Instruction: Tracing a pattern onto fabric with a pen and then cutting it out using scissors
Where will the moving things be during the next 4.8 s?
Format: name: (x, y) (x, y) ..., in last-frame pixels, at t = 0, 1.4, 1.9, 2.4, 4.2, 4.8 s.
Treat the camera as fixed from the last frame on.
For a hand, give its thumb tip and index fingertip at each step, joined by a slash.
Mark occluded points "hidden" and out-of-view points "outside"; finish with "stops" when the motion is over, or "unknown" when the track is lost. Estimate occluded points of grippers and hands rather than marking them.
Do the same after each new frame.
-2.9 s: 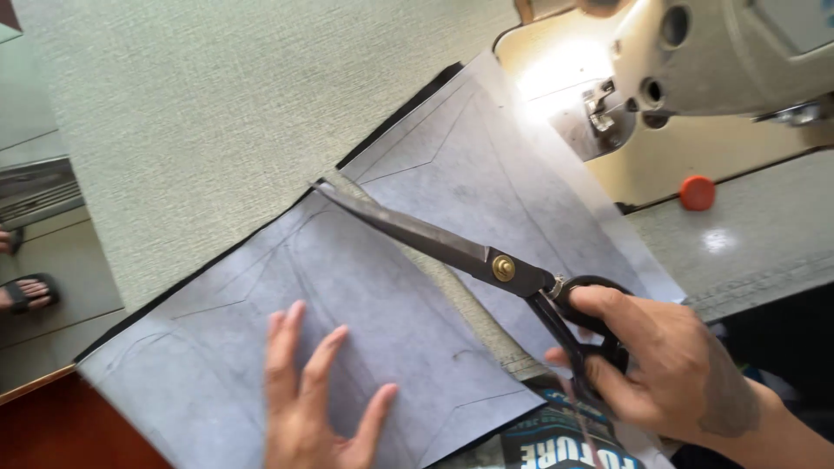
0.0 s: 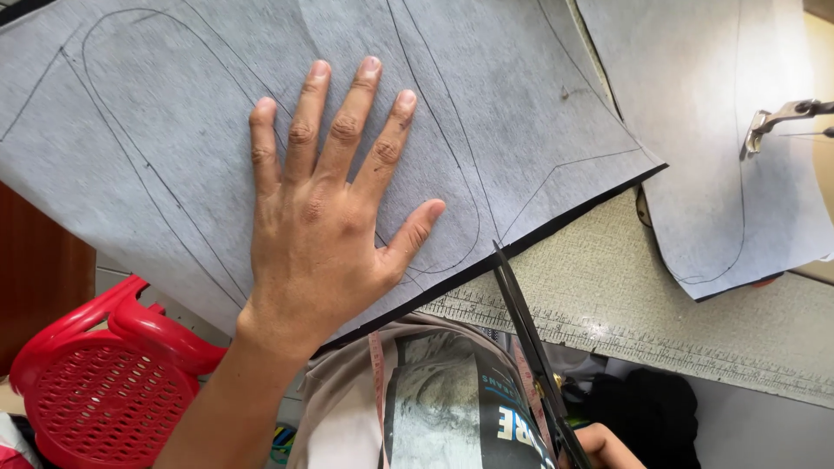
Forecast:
black tailor's scissors: hidden (531, 392) (529, 390) (529, 379) (528, 333) (527, 329)
large grey fabric sheet with traced patterns: (313, 143) (370, 151) (372, 152) (374, 154) (335, 143) (332, 150)
left hand: (445, 202)/(412, 96) (452, 210)/(413, 107) (452, 213)/(416, 111) (454, 219)/(419, 116) (393, 149)/(355, 24) (397, 164)/(364, 41)

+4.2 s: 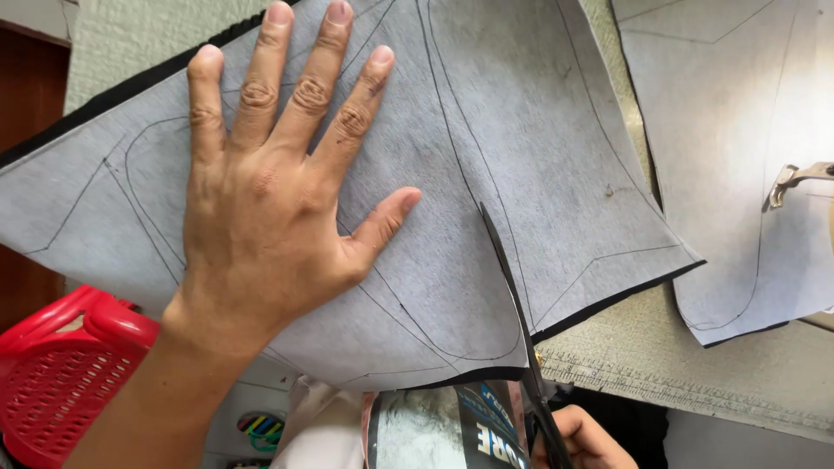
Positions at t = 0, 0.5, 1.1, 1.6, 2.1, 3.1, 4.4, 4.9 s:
black tailor's scissors: (530, 358) (531, 354) (530, 351) (510, 337) (489, 323) (452, 286) (543, 233) (731, 140)
large grey fabric sheet with traced patterns: (358, 182) (354, 191) (354, 191) (372, 196) (409, 198) (416, 202) (344, 230) (365, 255)
narrow grey fabric piece with traced outline: hidden hidden hidden hidden hidden hidden (604, 169) (830, 84)
left hand: (420, 191)/(389, 55) (423, 207)/(397, 74) (422, 208)/(394, 79) (430, 227)/(403, 99) (436, 232)/(409, 108) (441, 240)/(418, 118) (415, 242)/(385, 114) (417, 243)/(407, 123)

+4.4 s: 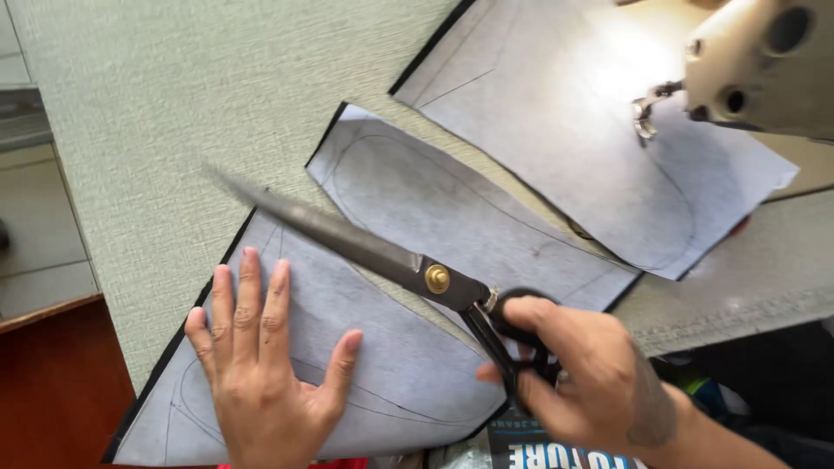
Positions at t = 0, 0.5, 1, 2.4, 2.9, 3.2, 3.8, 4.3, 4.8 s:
black tailor's scissors: (439, 279) (520, 144) (533, 251) hidden (614, 401) (615, 402) (598, 394) (586, 386) (585, 383)
large grey fabric sheet with traced patterns: (293, 358) (319, 366) (288, 322) (327, 313) (336, 308) (336, 310) (331, 300) (328, 296) (326, 306)
narrow grey fabric piece with traced outline: (456, 208) (566, 60) (608, 156) stops
left hand: (356, 334)/(283, 269) (359, 333)/(294, 270) (379, 238)/(336, 151) (432, 302)/(373, 247) (434, 301)/(374, 246) (435, 300)/(373, 244) (417, 304)/(377, 248) (421, 310)/(382, 254) (395, 306)/(340, 261)
right hand: (495, 367)/(506, 322) (585, 214)/(598, 180) (592, 330)/(608, 286) unknown

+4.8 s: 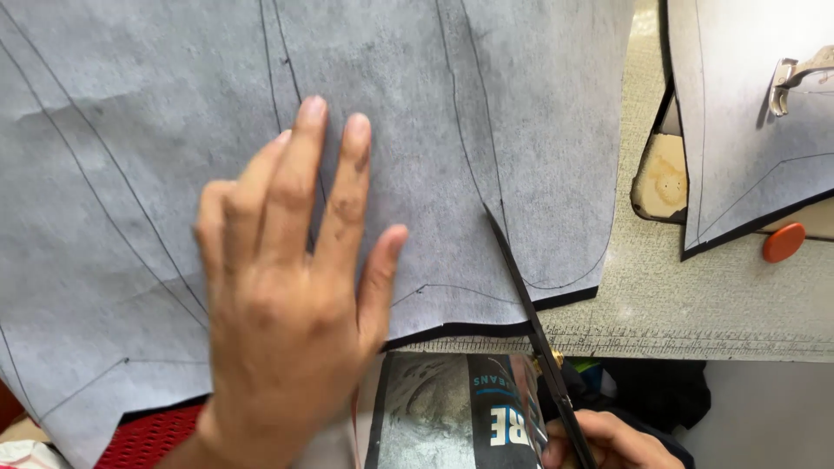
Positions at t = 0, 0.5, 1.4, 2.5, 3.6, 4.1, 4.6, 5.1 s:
black tailor's scissors: (547, 358) (530, 345) (500, 324) (480, 286) (474, 262) (484, 250) (492, 229) (484, 205)
large grey fabric sheet with traced patterns: (313, 189) (316, 201) (328, 178) (332, 166) (335, 151) (328, 156) (323, 159) (315, 160)
left hand: (407, 222)/(356, 128) (417, 221)/(389, 123) (426, 237)/(397, 143) (428, 248)/(401, 152) stops
right hand: outside/(548, 431) (563, 451)/(533, 436) (493, 455)/(500, 422) (481, 422)/(476, 385) (485, 400)/(480, 367) (499, 391)/(507, 363) (515, 364)/(520, 343) (507, 349)/(514, 317)

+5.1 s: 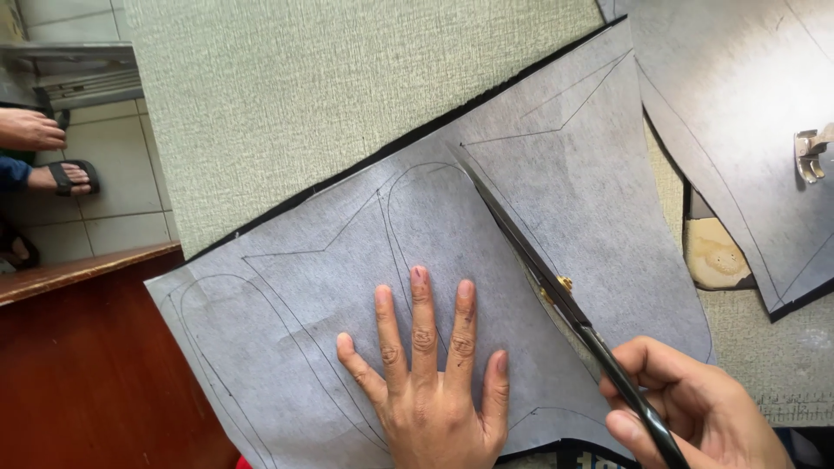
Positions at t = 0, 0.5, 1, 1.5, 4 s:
black tailor's scissors: (555, 288) (531, 264) (609, 210) (721, 183) (653, 428)
large grey fabric sheet with traced patterns: (410, 306) (397, 313) (375, 333) (394, 342) (402, 331)
tapered grey fabric piece with traced outline: hidden hidden (685, 165) outside (751, 294)
left hand: (504, 353)/(468, 287) (506, 356)/(469, 289) (494, 357)/(454, 293) (508, 354)/(472, 288) (520, 328)/(464, 272)
right hand: (607, 424)/(608, 390) (576, 387)/(582, 369) (666, 347)/(646, 306) (806, 307)/(823, 251) outside

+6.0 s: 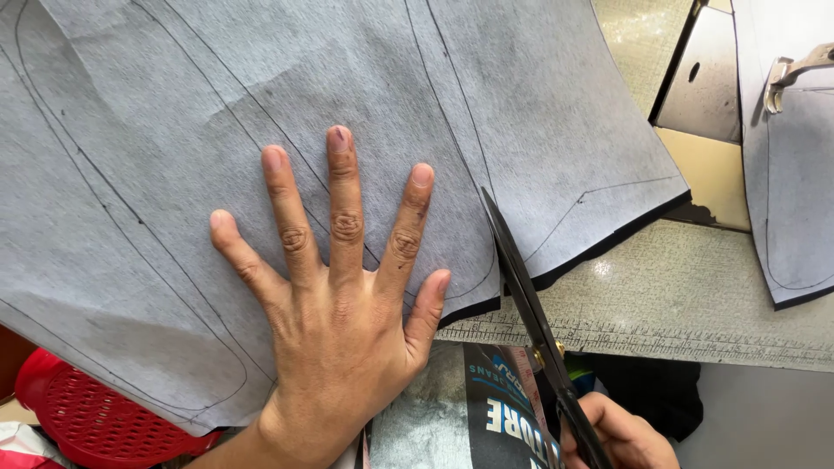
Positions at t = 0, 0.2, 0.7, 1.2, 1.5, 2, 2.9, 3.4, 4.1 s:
black tailor's scissors: (547, 349) (538, 336) (540, 337) (541, 338) (535, 332) (524, 326) (504, 317) (487, 306) (472, 284)
large grey fabric sheet with traced patterns: (306, 195) (300, 199) (303, 197) (303, 216) (301, 217) (316, 213) (338, 192) (343, 186) (344, 180)
left hand: (453, 270)/(426, 173) (454, 277)/(428, 180) (440, 272)/(408, 170) (404, 187)/(366, 47) (406, 194)/(374, 63) (408, 207)/(386, 87) (418, 218)/(400, 107) (421, 225)/(405, 116) (422, 227)/(402, 117)
right hand: (572, 441)/(573, 449) (562, 451)/(560, 437) unknown

